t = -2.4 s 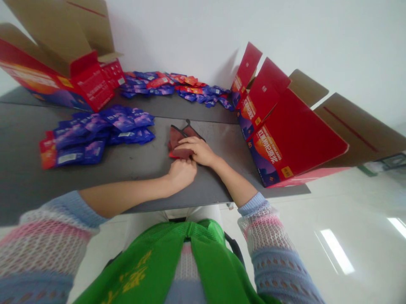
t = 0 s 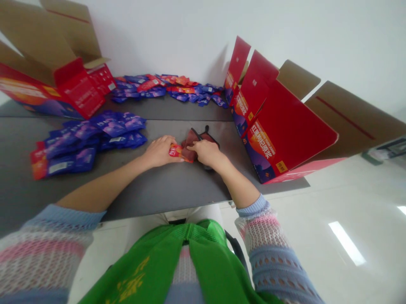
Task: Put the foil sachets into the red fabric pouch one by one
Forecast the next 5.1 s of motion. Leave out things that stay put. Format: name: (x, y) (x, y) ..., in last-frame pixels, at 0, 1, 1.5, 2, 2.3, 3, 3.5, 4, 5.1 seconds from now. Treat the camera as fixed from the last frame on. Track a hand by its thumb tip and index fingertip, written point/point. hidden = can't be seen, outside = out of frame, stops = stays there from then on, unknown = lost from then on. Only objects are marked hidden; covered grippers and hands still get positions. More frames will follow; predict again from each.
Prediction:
dark red fabric pouch: (195, 142) (207, 138) (197, 140) (215, 136) (217, 135) (216, 134) (214, 132) (214, 133) (208, 129)
red foil sachet: (178, 152) (181, 148) (177, 147) (175, 142) (131, 107) (115, 114) stops
left hand: (183, 160)/(177, 144) (184, 155)/(174, 143) (183, 156)/(178, 142) (177, 151)/(165, 139) (127, 115)/(123, 108) (149, 133)/(141, 137) (180, 122)/(178, 123) (193, 105)/(186, 95) (170, 144)/(188, 139)
right hand: (197, 149)/(191, 149) (205, 138)/(198, 135) (194, 147)/(192, 149) (211, 135)/(208, 137) (211, 135)/(208, 134) (211, 134)/(208, 133) (210, 136)/(207, 133) (207, 133)/(204, 133) (208, 135)/(204, 126)

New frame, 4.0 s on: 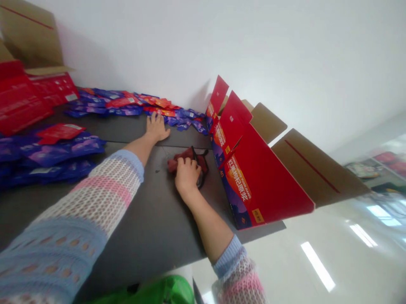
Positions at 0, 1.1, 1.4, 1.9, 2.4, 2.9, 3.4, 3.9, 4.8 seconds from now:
dark red fabric pouch: (188, 163) (181, 159) (157, 164) (160, 158) (157, 159) (151, 172) (158, 162) (165, 163) (175, 157)
blue foil sachet: hidden (153, 154) (150, 182) (144, 179) (145, 174) (140, 183) (143, 178) (146, 173) (146, 172)
left hand: (170, 129)/(163, 117) (132, 174)/(157, 167) (113, 195)/(152, 192) (145, 197)/(151, 192) (143, 198)/(148, 195) (139, 195)/(145, 189) (145, 195)/(148, 192) (144, 196)/(147, 192) (143, 199)/(143, 197)
right hand: (180, 163)/(178, 161) (181, 167)/(177, 155) (162, 176)/(149, 164) (155, 167)/(146, 159) (168, 175)/(152, 167) (155, 175)/(153, 161) (161, 168)/(151, 162) (174, 168)/(160, 161) (179, 161)/(168, 155)

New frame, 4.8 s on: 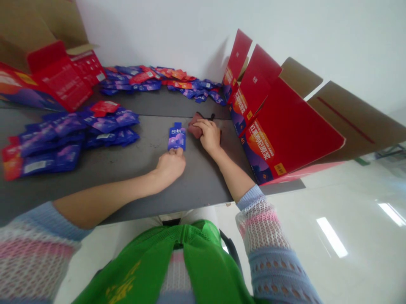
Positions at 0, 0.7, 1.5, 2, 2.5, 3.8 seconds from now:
dark red fabric pouch: (200, 126) (186, 129) (188, 128) (183, 128) (182, 136) (200, 130)
right hand: (203, 130)/(193, 125) (188, 135)/(178, 134) (190, 135)/(178, 134) (187, 135)/(178, 132) (184, 148)/(175, 135) (204, 134)/(197, 122)

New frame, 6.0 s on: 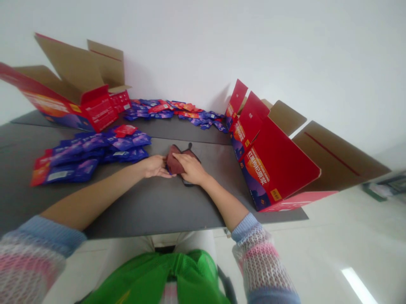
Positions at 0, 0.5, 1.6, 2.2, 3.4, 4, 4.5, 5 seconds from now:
dark red fabric pouch: (179, 160) (198, 152) (174, 165) (195, 154) (176, 164) (208, 153) stops
blue foil sachet: (169, 170) (178, 164) hidden (178, 163) hidden (178, 160) (126, 116) hidden
left hand: (171, 165)/(177, 163) (168, 163)/(175, 164) (167, 168)/(176, 163) (171, 166)/(178, 163) (168, 165)/(177, 160) (169, 162)/(173, 160) (111, 125)/(111, 110) unknown
right hand: (179, 172)/(172, 155) (201, 159)/(196, 146) (182, 177)/(164, 167) (202, 159)/(188, 151) (179, 170)/(164, 168) (205, 156)/(198, 152) stops

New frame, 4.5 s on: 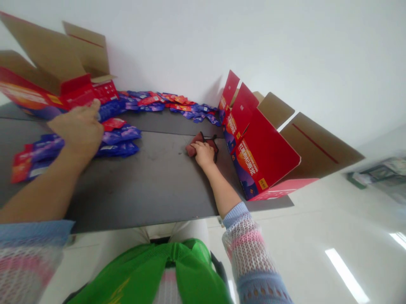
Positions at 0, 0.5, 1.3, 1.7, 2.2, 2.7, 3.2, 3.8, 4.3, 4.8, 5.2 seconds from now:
dark red fabric pouch: (200, 146) (201, 147) (201, 147) (201, 147) (188, 149) (189, 146) (191, 146) (184, 151) (166, 161) (173, 156) (175, 162)
blue foil sachet: hidden hidden hidden hidden hidden hidden (162, 131) (169, 164) (164, 176) (171, 171) (170, 174)
right hand: (197, 149)/(191, 145) (197, 148)/(191, 145) (198, 150)/(191, 145) (196, 150)/(190, 145) (183, 156)/(178, 148) (185, 156)/(178, 147) (191, 153)/(183, 144) (187, 159)/(177, 141) (171, 174)/(158, 165) (183, 164)/(172, 161) (183, 169)/(171, 169)

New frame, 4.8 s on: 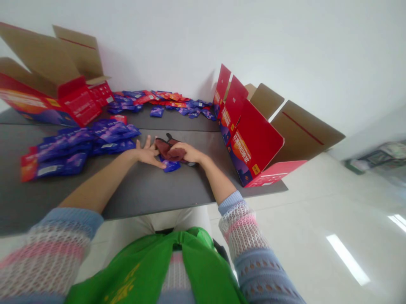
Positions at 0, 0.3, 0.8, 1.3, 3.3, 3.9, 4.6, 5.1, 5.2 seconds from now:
dark red fabric pouch: (171, 150) (174, 156) (177, 149) (167, 150) hidden (178, 146) (180, 144) (192, 141) (193, 140)
blue foil sachet: (171, 165) (170, 168) (171, 161) (171, 167) (170, 161) (171, 161) (170, 160) (172, 162) (170, 157)
left hand: (166, 168)/(165, 148) (165, 168)/(165, 151) (168, 168)/(169, 145) (167, 168)/(170, 147) (167, 169)/(168, 145) (167, 169)/(167, 144) (167, 167)/(165, 141) (170, 169)/(175, 153) (169, 160)/(169, 152)
right hand: (181, 157)/(170, 155) (181, 162)/(170, 162) (176, 153)/(171, 146) (167, 159)/(163, 150) unknown

